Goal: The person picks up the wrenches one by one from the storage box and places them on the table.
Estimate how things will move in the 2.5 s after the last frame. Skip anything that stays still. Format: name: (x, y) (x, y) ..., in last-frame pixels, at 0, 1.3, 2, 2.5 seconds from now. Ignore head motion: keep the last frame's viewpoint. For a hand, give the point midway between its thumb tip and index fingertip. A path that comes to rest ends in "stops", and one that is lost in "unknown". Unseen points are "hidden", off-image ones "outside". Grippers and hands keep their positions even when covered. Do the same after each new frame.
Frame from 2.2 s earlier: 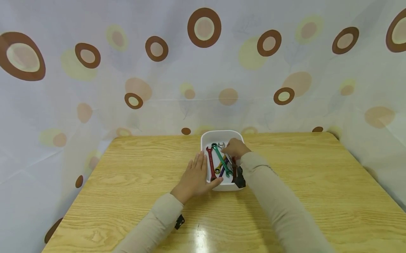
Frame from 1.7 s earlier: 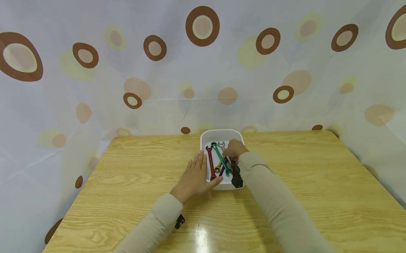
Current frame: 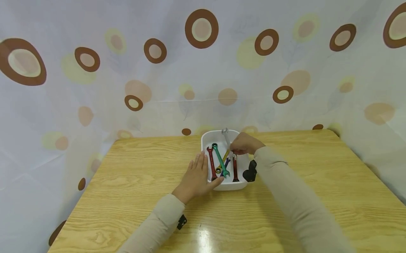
silver open-end wrench: (229, 145) (260, 161) (262, 163) (263, 163)
right hand: (234, 150) (265, 165) stops

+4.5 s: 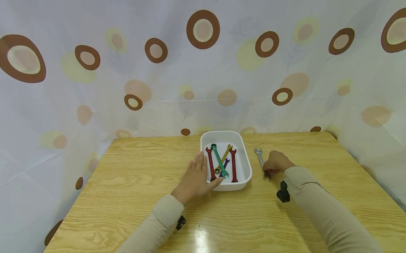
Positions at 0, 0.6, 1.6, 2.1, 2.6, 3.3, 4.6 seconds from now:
right hand: (267, 167) (258, 142) (226, 141) (224, 147) (223, 150) (223, 155) (225, 159)

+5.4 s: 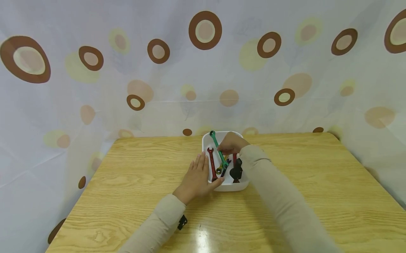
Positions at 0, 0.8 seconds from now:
green ratchet wrench: (219, 150) (263, 140)
right hand: (223, 150) (264, 140)

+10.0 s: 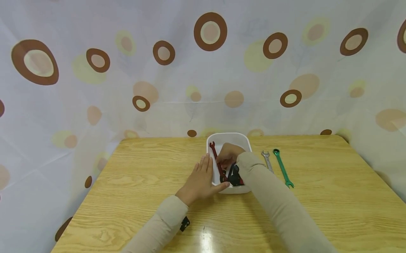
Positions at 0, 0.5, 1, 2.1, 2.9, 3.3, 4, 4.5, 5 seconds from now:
red ratchet wrench: (218, 161) (223, 157) (234, 149) (296, 160) (294, 167) stops
right hand: (222, 163) (226, 157) (237, 148) (294, 159) (296, 167) stops

